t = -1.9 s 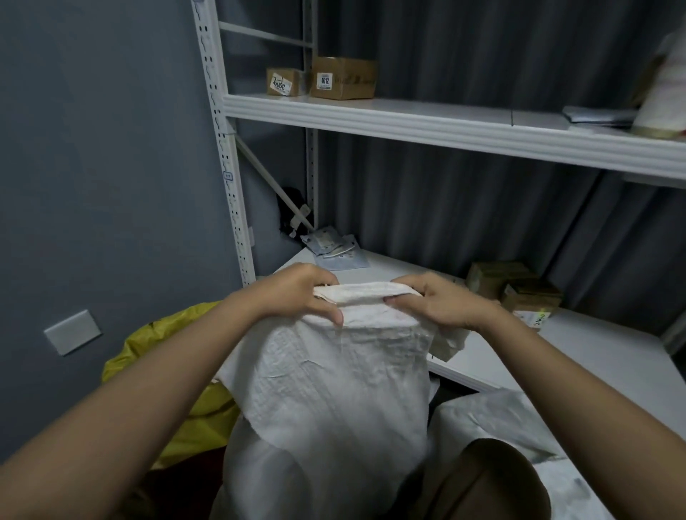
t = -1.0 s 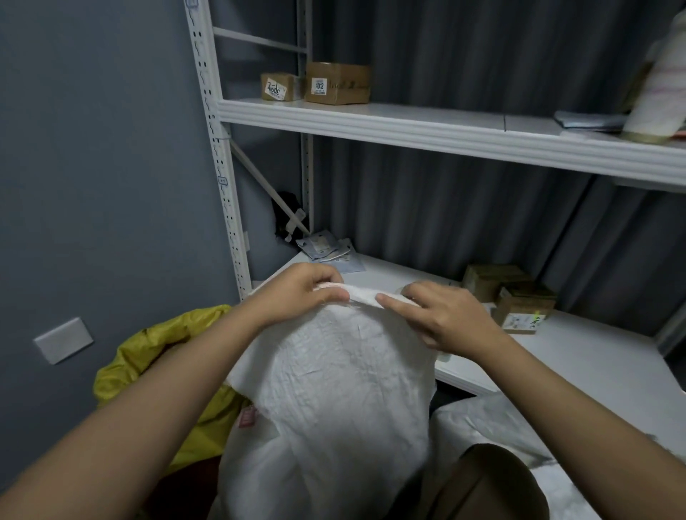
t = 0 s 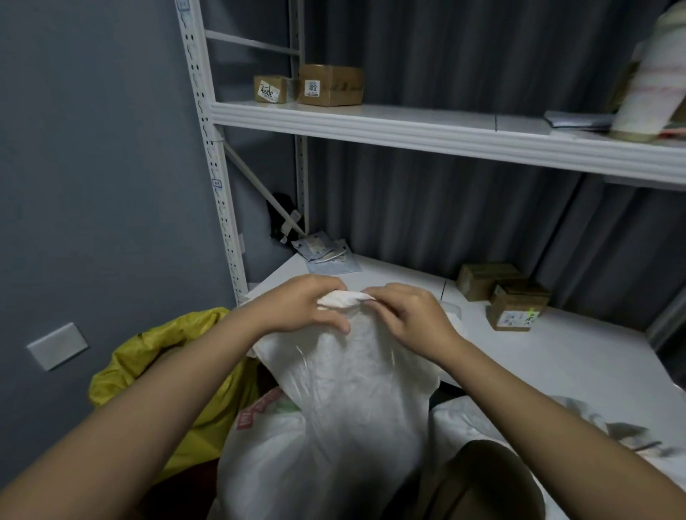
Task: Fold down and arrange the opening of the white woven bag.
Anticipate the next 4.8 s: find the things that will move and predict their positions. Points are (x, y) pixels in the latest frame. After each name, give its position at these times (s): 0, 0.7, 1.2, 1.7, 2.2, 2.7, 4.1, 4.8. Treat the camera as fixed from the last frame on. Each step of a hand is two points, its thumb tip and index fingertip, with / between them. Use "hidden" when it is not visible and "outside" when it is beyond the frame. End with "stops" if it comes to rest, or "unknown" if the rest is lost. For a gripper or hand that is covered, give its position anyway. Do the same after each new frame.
white woven bag: (334, 407) (335, 414) (330, 417) (327, 423) (319, 452) (311, 463) (315, 452) (302, 464)
left hand: (357, 323)/(342, 309) (350, 321)/(346, 306) (339, 317)/(338, 315) (325, 296)/(321, 285) (318, 328)/(315, 313) (295, 390)/(302, 387) (330, 349)/(296, 326) (305, 378)/(287, 350)
right hand: (366, 298)/(357, 294) (369, 300)/(365, 299) (352, 318)/(351, 309) (353, 316)/(348, 308) (312, 377)/(306, 363) (334, 348)/(327, 340) (295, 305)/(305, 302) (323, 342)/(331, 342)

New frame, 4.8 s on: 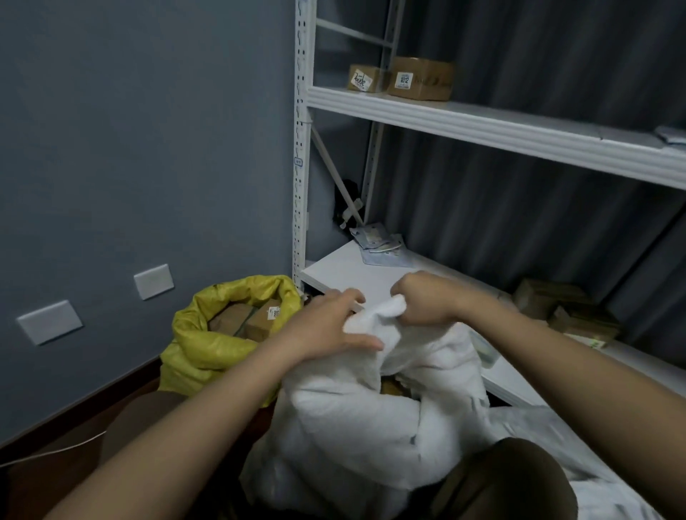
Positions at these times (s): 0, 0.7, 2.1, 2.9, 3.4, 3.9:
white woven bag: (367, 413) (362, 431) (353, 436) (354, 431) (361, 434) (368, 432)
left hand: (381, 339)/(363, 314) (373, 339)/(350, 322) (390, 329)/(373, 327) (377, 298)/(361, 312) (396, 321)/(395, 315) (407, 308)/(405, 307)
right hand: (397, 314)/(405, 314) (392, 352)/(383, 341) (386, 327)/(384, 342) (404, 320)/(403, 333) (408, 320)/(399, 324) (419, 335)/(420, 333)

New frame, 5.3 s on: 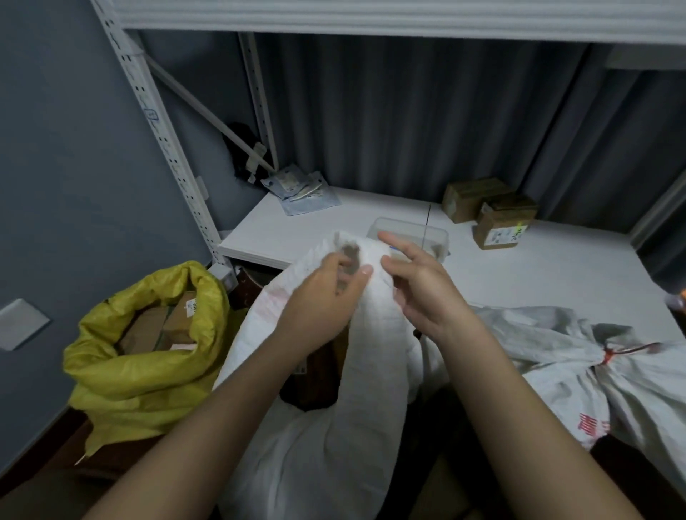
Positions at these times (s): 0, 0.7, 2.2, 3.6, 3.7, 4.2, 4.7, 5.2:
white woven bag: (338, 402) (329, 401) (321, 407) (315, 405) (316, 406) (314, 399) stops
left hand: (367, 266)/(361, 266) (345, 269)/(368, 261) (342, 297)/(354, 292) (340, 307)/(352, 292) (344, 313)/(350, 304) (334, 303)/(328, 279) (333, 309)/(329, 284) (309, 298)/(322, 281)
right hand: (379, 262)/(373, 234) (365, 282)/(361, 268) (339, 288)/(337, 285) (339, 310)/(340, 301) (339, 307)/(344, 302) (339, 337)/(329, 352) (331, 329)/(335, 323) (332, 331)/(329, 344)

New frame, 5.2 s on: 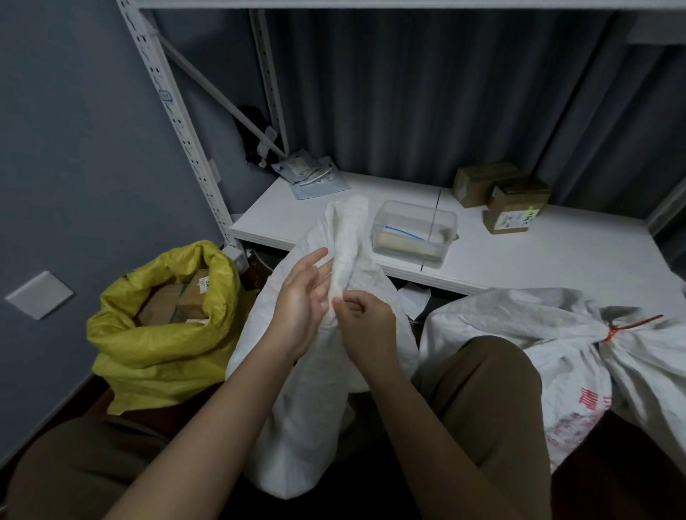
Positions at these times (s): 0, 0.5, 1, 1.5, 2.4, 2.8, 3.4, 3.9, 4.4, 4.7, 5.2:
white woven bag: (319, 359) (312, 364) (322, 360) (328, 346) (328, 340) (330, 342) (329, 341) (325, 353) (324, 351) stops
left hand: (316, 266)/(328, 250) (322, 301)/(332, 305) (343, 315)/(297, 279) (309, 295)/(308, 282) (340, 291)/(337, 285) (338, 300)/(335, 296) (329, 306)/(325, 297) (311, 325)/(307, 309) (322, 296)/(323, 306) (326, 308)/(321, 311) (318, 304)/(320, 309)
right hand: (337, 298)/(334, 310) (343, 276)/(344, 275) (330, 264)/(339, 269) (354, 281)/(367, 287) (358, 292)/(358, 280) (355, 299)/(339, 278) (341, 287)/(340, 284) (348, 289)/(345, 289) (349, 297)/(343, 292) (354, 306)/(342, 298) (338, 306)/(328, 295)

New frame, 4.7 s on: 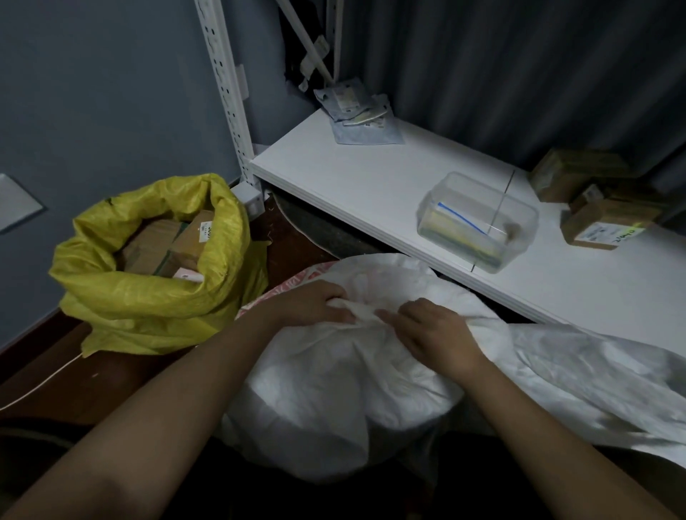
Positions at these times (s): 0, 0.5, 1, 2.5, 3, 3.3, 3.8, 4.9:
white woven bag: (345, 367) (346, 372) (347, 384) (339, 386) (342, 391) (342, 393) (355, 382) (334, 413)
left hand: (356, 314)/(349, 313) (350, 313)/(348, 314) (365, 322)/(361, 336) (362, 328)/(364, 312) (349, 302)/(325, 297) (330, 340)/(304, 328) (359, 289)/(339, 241) (327, 308)/(301, 302)
right hand: (396, 324)/(380, 307) (377, 323)/(364, 300) (381, 321)/(380, 324) (366, 326)/(366, 313) (391, 324)/(398, 324) (402, 316)/(413, 323) (391, 321)/(405, 326) (339, 335)/(341, 334)

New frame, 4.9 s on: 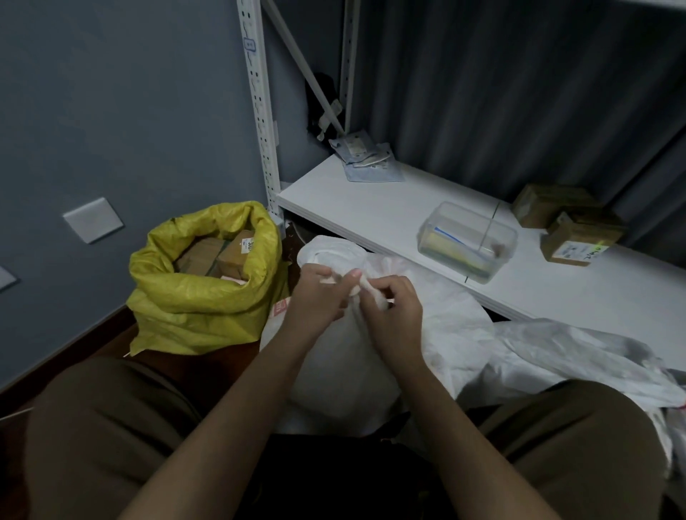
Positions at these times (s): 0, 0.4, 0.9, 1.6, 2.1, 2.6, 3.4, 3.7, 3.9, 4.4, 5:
white woven bag: (362, 343) (363, 345) (357, 347) (352, 377) (369, 380) (379, 376) (356, 390) (356, 386) (344, 390) stops
left hand: (358, 268)/(339, 270) (339, 270)/(335, 262) (333, 251)/(326, 274) (313, 330)/(309, 307) (331, 321)/(338, 301) (351, 303)/(322, 288) (358, 297)/(340, 285) (377, 343)/(345, 290) (341, 308)/(326, 306) (346, 320)/(337, 286) (327, 276)/(321, 287)
right hand: (364, 292)/(366, 289) (357, 270)/(365, 265) (334, 294)/(340, 295) (360, 330)/(341, 301) (382, 299)/(367, 281) (393, 265)/(394, 262) (369, 304)/(368, 283) (360, 297)/(362, 317) (353, 304)/(359, 295) (343, 298)/(352, 306) (349, 284)/(357, 290)

